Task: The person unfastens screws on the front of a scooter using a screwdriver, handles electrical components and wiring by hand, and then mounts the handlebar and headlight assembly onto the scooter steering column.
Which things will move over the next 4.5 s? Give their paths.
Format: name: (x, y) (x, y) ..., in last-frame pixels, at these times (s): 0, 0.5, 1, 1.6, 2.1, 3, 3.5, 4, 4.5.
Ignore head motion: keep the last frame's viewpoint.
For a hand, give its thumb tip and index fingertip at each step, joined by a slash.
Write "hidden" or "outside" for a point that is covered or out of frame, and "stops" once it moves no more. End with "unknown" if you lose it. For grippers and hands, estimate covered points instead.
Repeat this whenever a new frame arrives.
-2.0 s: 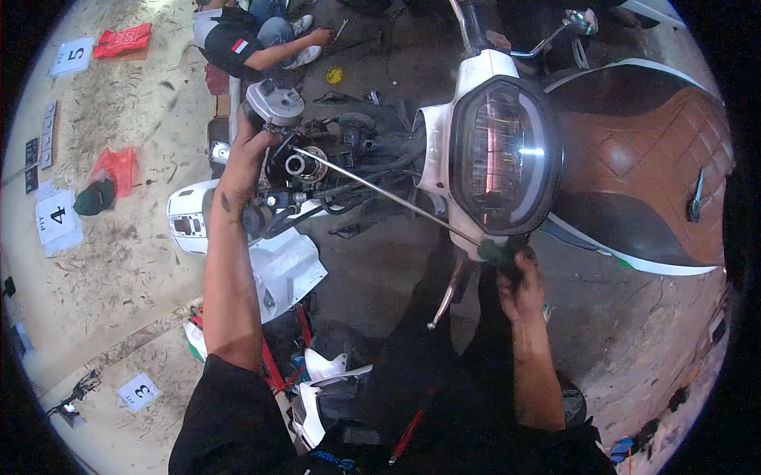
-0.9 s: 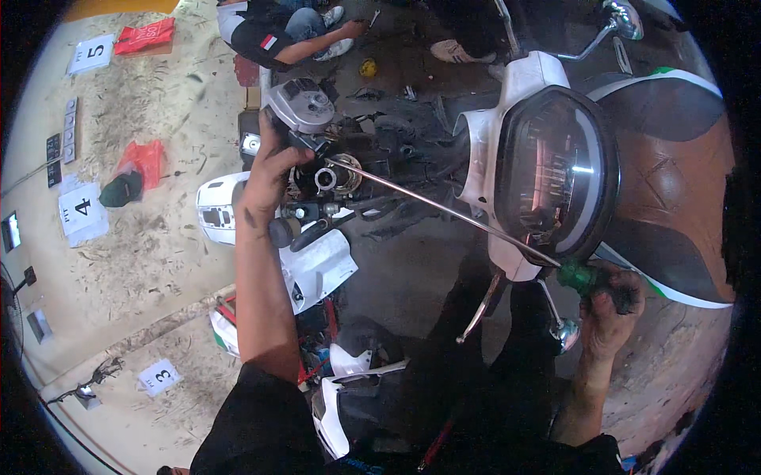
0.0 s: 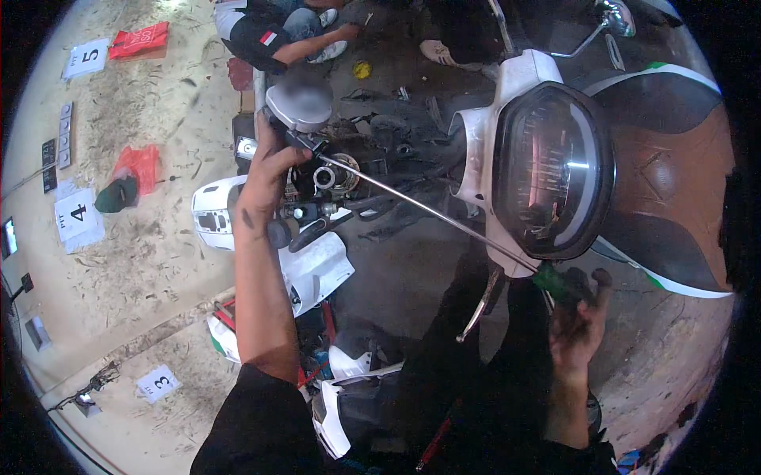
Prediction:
long green-handled screwdriver: (454, 224) (448, 216) (453, 211) (467, 237) (469, 239) (467, 235) (473, 242) (477, 242) (456, 231)
left hand: (306, 151)/(291, 94) (300, 146)/(290, 90) (302, 144)/(296, 94) (333, 168)/(292, 117) (330, 166)/(301, 110) (327, 163)/(295, 111) (330, 165)/(306, 116) (334, 167)/(307, 112) (319, 150)/(289, 103)
right hand: (590, 295)/(587, 269) (569, 285)/(565, 279) (577, 281)/(574, 279) (581, 317)/(584, 307) (579, 317)/(588, 306) (586, 314)/(585, 300) (585, 313)/(581, 307) (584, 319)/(585, 311) (574, 313)/(574, 310)

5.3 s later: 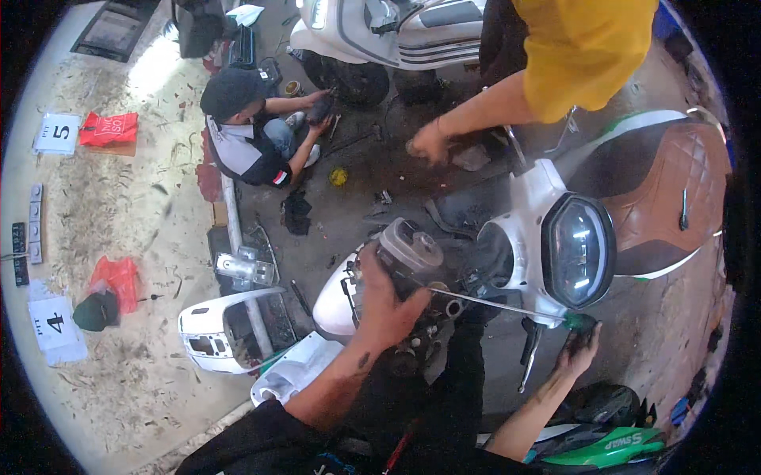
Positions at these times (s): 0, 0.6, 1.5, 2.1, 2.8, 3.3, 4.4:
long green-handled screwdriver: (511, 309) (515, 309) (520, 314) (518, 314) (496, 314) (486, 308) (486, 332)
left hand: (416, 287)/(380, 238) (422, 290)/(384, 245) (427, 289)/(390, 244) (432, 294)/(387, 242) (416, 292)/(367, 238) (403, 288)/(346, 235) (504, 328)/(498, 308)
right hand: (600, 324)/(592, 318) (600, 322)/(593, 315) (599, 325)/(594, 319) (601, 321)/(593, 316) (582, 323)/(594, 311) (569, 321)/(573, 317) (565, 348)/(561, 351)

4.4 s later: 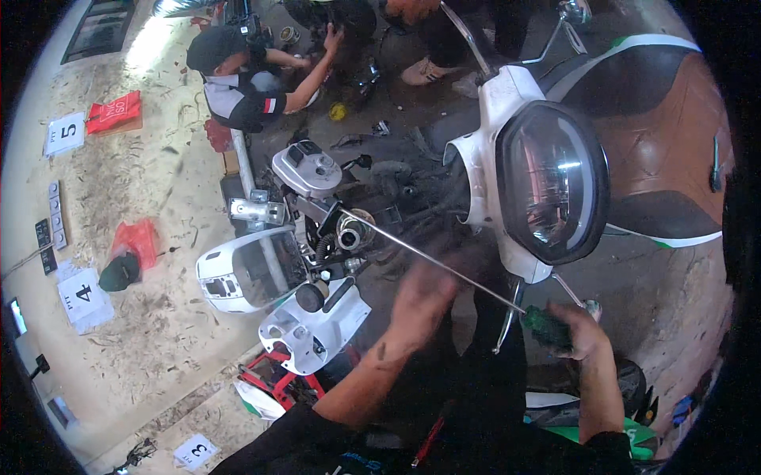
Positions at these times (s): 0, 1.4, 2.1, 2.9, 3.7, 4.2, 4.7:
long green-handled screwdriver: (458, 274) (452, 273) (661, 253) (709, 145) (700, 112) (698, 119) (698, 119)
round black ignition switch cap: hidden hidden (556, 340) (494, 316) (459, 321) (388, 326) (313, 302)
left hand: (454, 273)/(453, 246) (531, 312)/(538, 285) (577, 349)/(581, 314) (506, 324)/(502, 296) (470, 322)/(463, 302) (393, 329)/(390, 314) (321, 302)/(317, 293)
right hand: (551, 311)/(549, 312) (534, 339)/(540, 311) (597, 327)/(608, 312) (682, 196)/(698, 185) (697, 174)/(710, 168) (534, 282)/(541, 268) (512, 293)/(523, 288)

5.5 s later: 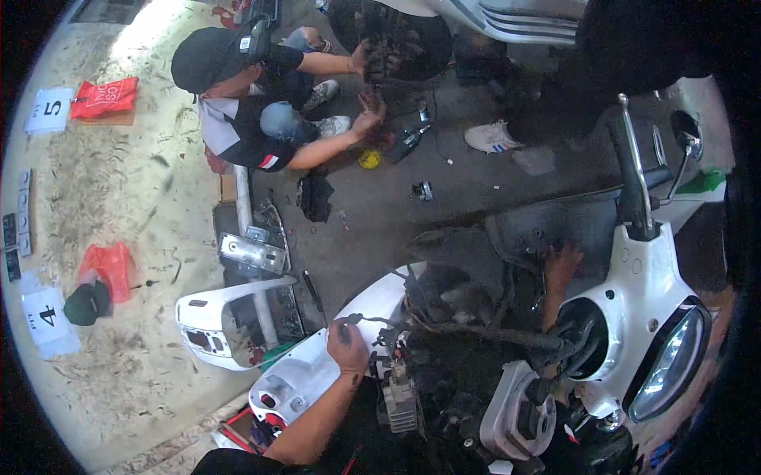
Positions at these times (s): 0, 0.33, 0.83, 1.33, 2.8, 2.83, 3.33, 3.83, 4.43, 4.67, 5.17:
black-headed metal key: hidden hidden hidden hidden (599, 395) (596, 393) (590, 392) (583, 380) (575, 369) hidden hidden
round black ignition switch cap: (345, 334) (350, 332) (363, 328) (357, 318) (365, 298) (365, 299) (364, 289) (362, 293) (367, 297) (364, 288) hidden
left hand: (352, 321)/(351, 318) (356, 320)/(354, 316) (370, 318)/(367, 314) (368, 318)/(369, 308) (377, 297)/(376, 291) (376, 296)/(376, 289) (374, 292)/(374, 288) (374, 293)/(374, 287) (376, 298)/(372, 290) (377, 287)/(376, 278) (444, 246)/(444, 239)
right hand: (555, 248)/(570, 237) (560, 262)/(573, 249) (555, 349)/(569, 343) outside (633, 399)/(649, 367) (628, 389)/(643, 361) (616, 386)/(627, 356) (608, 356)/(622, 344) (598, 397)/(617, 358) (592, 393)/(611, 354) outside

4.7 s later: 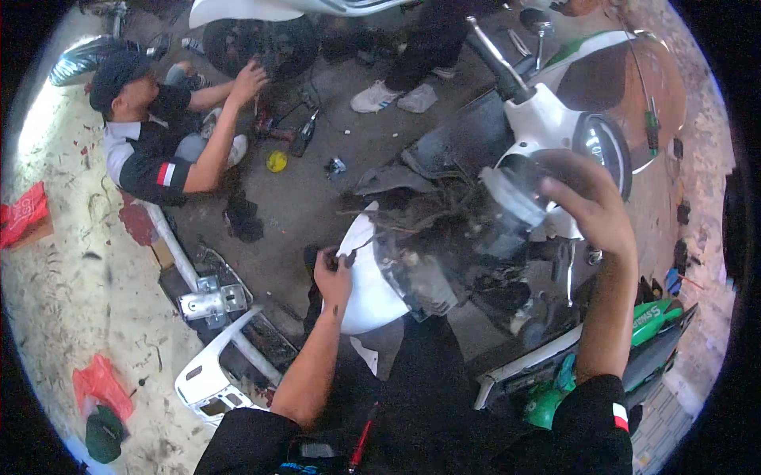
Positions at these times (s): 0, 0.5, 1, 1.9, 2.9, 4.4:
round black ignition switch cap: (331, 260) hidden hidden (419, 266) (486, 307) (472, 272)
left hand: (341, 253)/(335, 247) (375, 193)/(371, 191) (286, 229)/(289, 227) (405, 271)/(407, 248) (406, 240)/(416, 210) (445, 260)/(452, 254)
right hand: (551, 183)/(544, 160) (589, 371)/(591, 352) (491, 365)/(499, 359) (428, 280)/(452, 261) (475, 308)/(507, 302) (462, 274)/(488, 279)

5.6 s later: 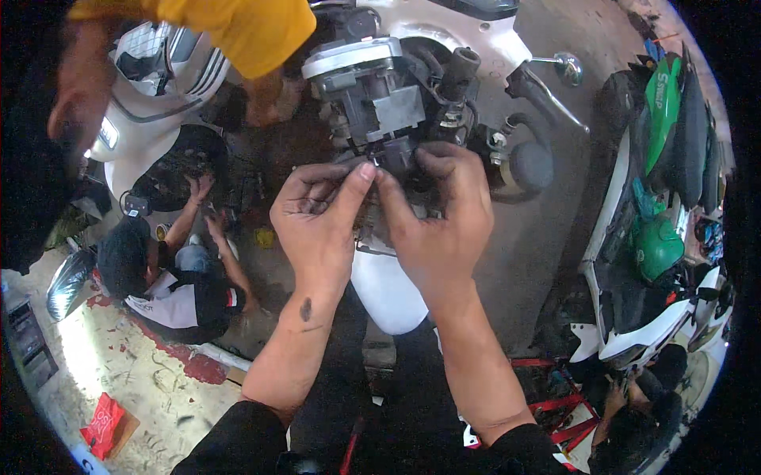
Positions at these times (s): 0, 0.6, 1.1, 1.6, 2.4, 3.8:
round black ignition switch cap: (398, 159) (395, 153) (396, 156) (398, 156) (410, 171) (401, 171)
left hand: (363, 167)/(348, 167) (369, 183)/(349, 171) (367, 189)/(352, 167) (371, 189)/(360, 178) (326, 132)/(310, 124) outside
right hand: (393, 171)/(426, 159) (388, 168)/(421, 149) (389, 169)/(421, 148) (396, 170)/(429, 145) (398, 185)/(433, 153) (392, 188)/(425, 148)

